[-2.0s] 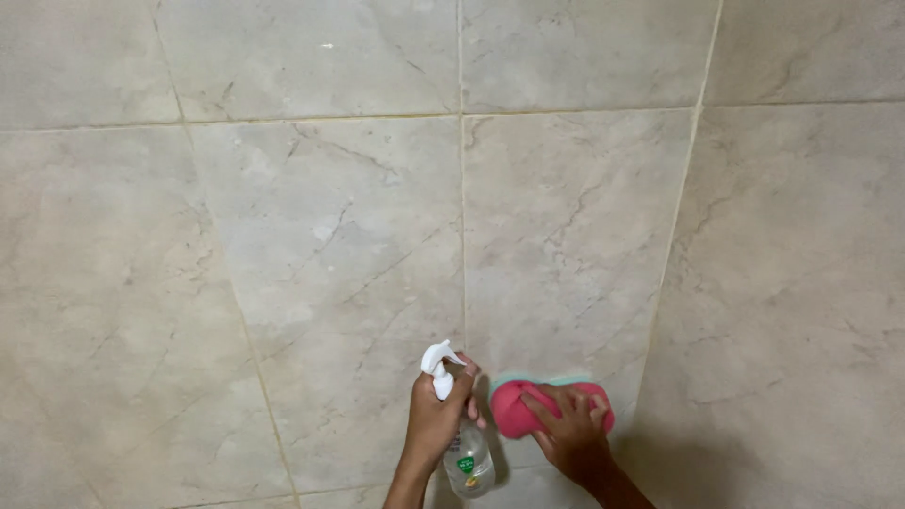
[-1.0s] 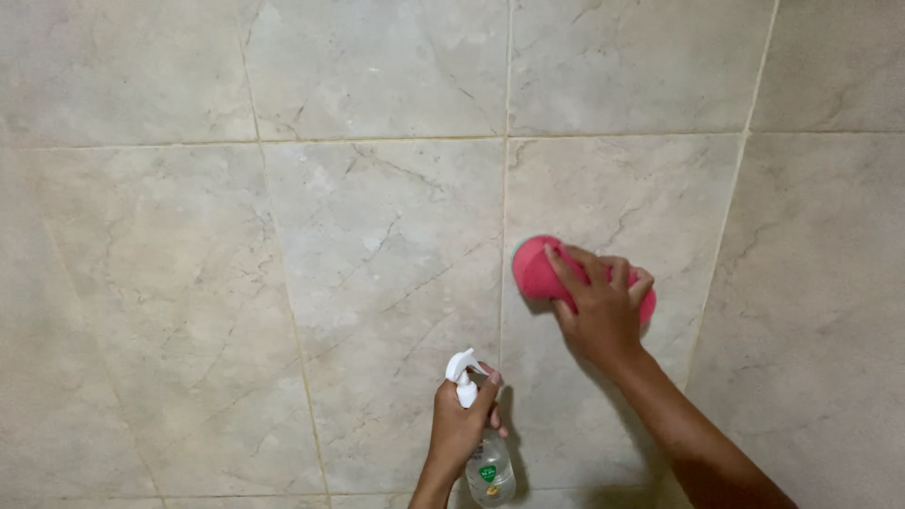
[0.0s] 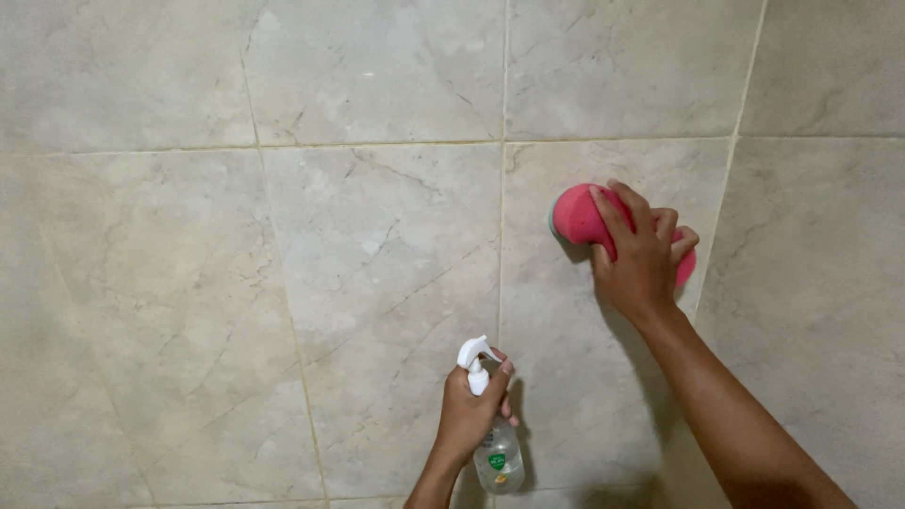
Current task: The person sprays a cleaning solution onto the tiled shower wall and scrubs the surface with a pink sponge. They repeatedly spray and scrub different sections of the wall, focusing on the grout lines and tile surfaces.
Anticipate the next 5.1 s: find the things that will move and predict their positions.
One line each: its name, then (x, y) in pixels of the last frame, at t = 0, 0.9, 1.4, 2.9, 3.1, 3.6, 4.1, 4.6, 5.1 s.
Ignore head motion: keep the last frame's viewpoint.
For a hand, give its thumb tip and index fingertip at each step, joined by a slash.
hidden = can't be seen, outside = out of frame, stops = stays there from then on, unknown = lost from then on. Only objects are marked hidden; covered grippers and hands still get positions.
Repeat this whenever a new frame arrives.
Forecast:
pink sponge: (622, 232) (568, 395) (578, 280) (588, 331) (592, 331) (593, 324) (672, 230) (683, 264) (689, 284)
clear spray bottle with white trigger: (489, 418) (468, 456) (468, 444) (509, 461) (520, 470) (537, 482) (545, 443) (562, 418) (558, 386)
left hand: (511, 363)/(509, 368) (486, 404)/(486, 402) (490, 400)/(485, 394) (541, 449)/(536, 434) (552, 452)/(548, 439) (567, 456)/(563, 442) (575, 410)/(570, 397) (587, 369)/(582, 351) (578, 330)/(574, 342)
right hand: (598, 252)/(591, 194) (545, 417)/(532, 373) (543, 296)/(527, 253) (566, 356)/(542, 324) (574, 351)/(549, 320) (576, 349)/(552, 318) (650, 250)/(643, 197) (648, 281)/(673, 223) (656, 298)/(686, 243)

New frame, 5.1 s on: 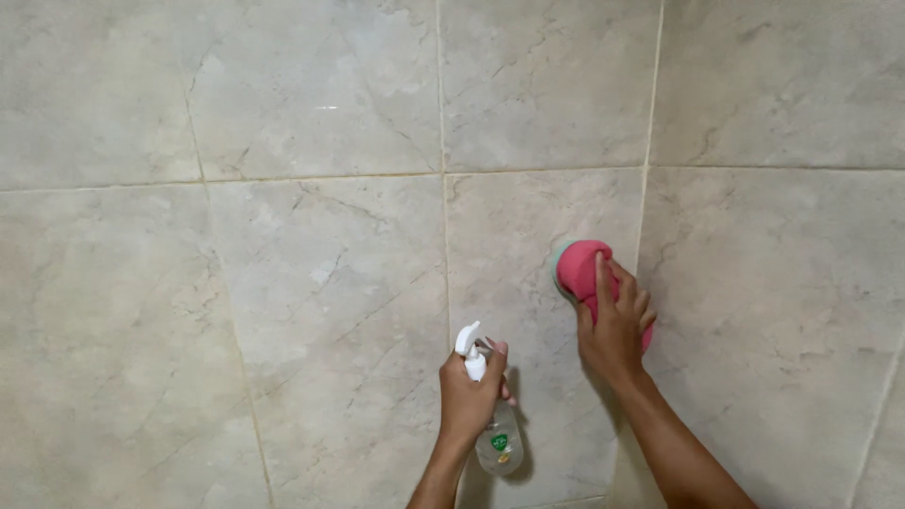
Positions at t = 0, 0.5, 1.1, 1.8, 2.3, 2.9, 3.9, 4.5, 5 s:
pink sponge: (604, 294) (540, 285) (583, 286) (537, 338) (553, 278) (441, 412) (415, 454) (429, 291) (400, 414)
clear spray bottle with white trigger: (488, 402) (451, 436) (473, 440) (454, 406) (405, 427) (352, 472) outside outside outside
left hand: (504, 344)/(501, 357) (467, 381)/(464, 376) (494, 389)/(490, 383) (468, 351)/(465, 340) (419, 367)/(417, 364) (367, 409)/(366, 401) (356, 457)/(357, 458) (365, 472)/(362, 474) (351, 486)/(353, 479)
right hand: (578, 310)/(598, 256) (519, 304)/(509, 255) (562, 295)/(574, 244) (517, 355)/(500, 318) (532, 293)/(534, 240) (430, 426)/(392, 402) (394, 481)/(377, 456) (409, 304)/(383, 257) (379, 446)/(349, 406)

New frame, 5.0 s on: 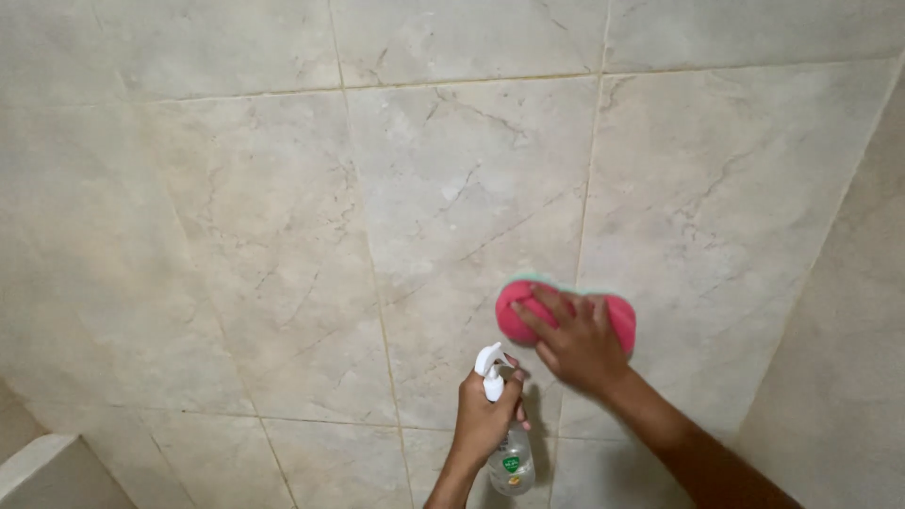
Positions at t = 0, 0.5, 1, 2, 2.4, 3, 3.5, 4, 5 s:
pink sponge: (566, 318) (566, 368) (611, 241) (622, 288) (574, 272) (546, 432) (557, 243) (510, 401) (468, 308)
clear spray bottle with white trigger: (502, 423) (485, 448) (515, 460) (506, 460) (485, 458) (464, 465) (456, 456) (433, 459) (417, 476)
left hand: (520, 375)/(519, 369) (502, 409)/(504, 398) (542, 419)/(537, 433) (518, 418)/(520, 406) (507, 413)/(505, 420) (482, 421)/(484, 415) (477, 406)/(474, 422) (453, 413)/(453, 412) (433, 427)/(435, 433)
right hand: (541, 344)/(517, 303) (551, 378)/(522, 350) (588, 258)/(580, 206) (606, 300)/(589, 258) (554, 285)/(539, 245) (539, 442)/(508, 418) (544, 259)/(520, 213) (498, 417)/(472, 391) (451, 324)/(426, 288)

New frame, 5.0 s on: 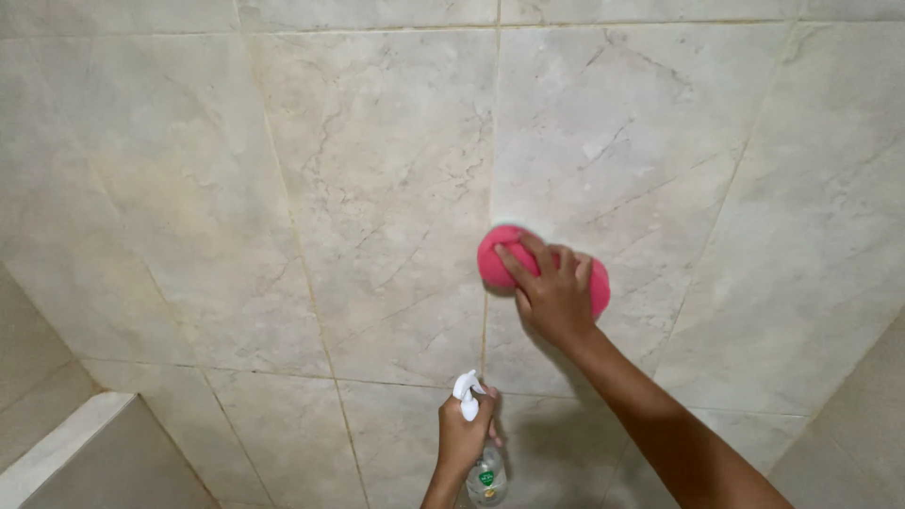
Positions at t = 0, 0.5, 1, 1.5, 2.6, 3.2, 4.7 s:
pink sponge: (543, 271) (546, 378) (590, 175) (568, 284) (570, 172) (613, 191) (831, 155)
clear spray bottle with white trigger: (478, 441) (461, 441) (472, 433) (470, 425) (478, 347) (480, 354) (640, 320)
left hand: (493, 393)/(494, 398) (475, 397)/(477, 393) (488, 385)/(488, 380) (488, 391)/(488, 384) (497, 286)/(490, 285) (502, 299)/(497, 293) (665, 267)/(653, 260)
right hand: (519, 288)/(498, 248) (533, 388)/(503, 367) (561, 193)/(540, 147) (546, 304)/(532, 266) (541, 194)/(530, 134) (585, 207)/(571, 158) (782, 183)/(812, 105)

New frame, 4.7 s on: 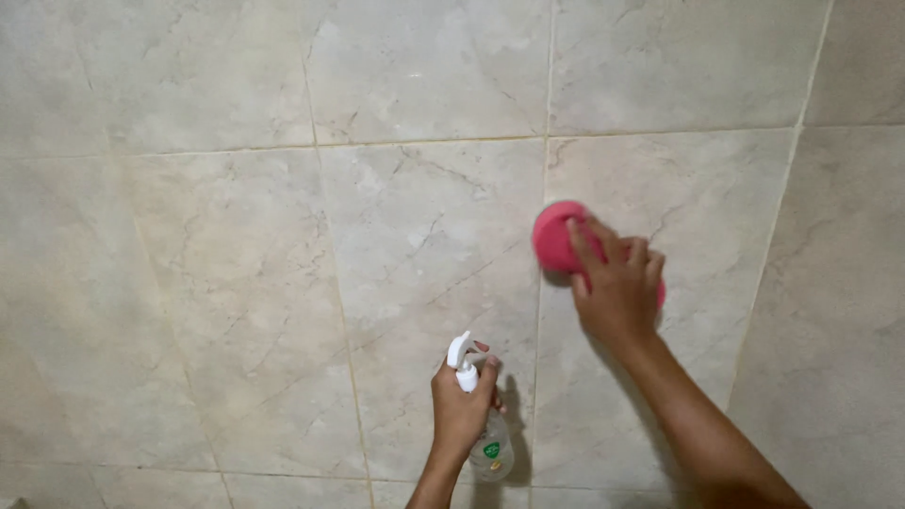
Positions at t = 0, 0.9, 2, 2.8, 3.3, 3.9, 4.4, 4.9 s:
pink sponge: (598, 259) (531, 225) (459, 281) (420, 366) (354, 309) (386, 411) (383, 321) (384, 470)
clear spray bottle with white trigger: (479, 410) (424, 429) (340, 462) (304, 493) outside outside outside outside
left hand: (495, 359)/(489, 353) (442, 375)/(439, 368) (359, 406)/(359, 400) (323, 437)/(323, 428) (304, 455)/(300, 465) (293, 475)/(289, 470) (338, 479)/(334, 496) (321, 487)/(323, 478)
right hand: (576, 281)/(570, 224) (514, 246)/(504, 185) (449, 296)/(432, 243) (412, 379)/(382, 342) (343, 326)/(318, 282) (379, 428)/(345, 397) (375, 337)/(355, 293) (375, 483)/(347, 458)

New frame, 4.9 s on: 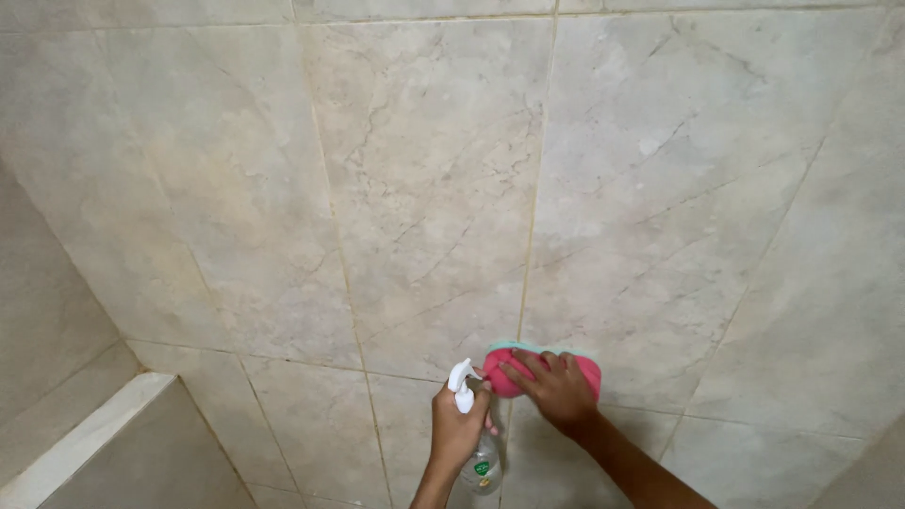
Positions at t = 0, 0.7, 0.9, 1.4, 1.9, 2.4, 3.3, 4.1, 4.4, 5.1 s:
pink sponge: (542, 376) (661, 171) (658, 166) (661, 168) (657, 161) (638, 241) (893, 184) (732, 253) (718, 306) (747, 150)
clear spray bottle with white trigger: (472, 430) (499, 409) (504, 406) (519, 396) (526, 398) (523, 392) (660, 357) (663, 378) (656, 386) (581, 344)
left hand: (489, 385)/(488, 376) (520, 364)/(518, 357) (525, 365)/(523, 355) (543, 370)/(540, 361) (552, 376)/(551, 367) (551, 375)/(549, 363) (692, 310)/(685, 296) (681, 322)/(667, 314) (677, 329)/(660, 311) (603, 288)/(593, 304)
right hand: (530, 386)/(504, 360) (641, 189)/(641, 116) (612, 195)/(638, 114) (606, 184)/(622, 121) (600, 187)/(621, 117) (607, 253)/(595, 218) (840, 204)/(886, 134) (713, 257)/(694, 217) (705, 309)/(671, 275) (699, 170)/(724, 95)

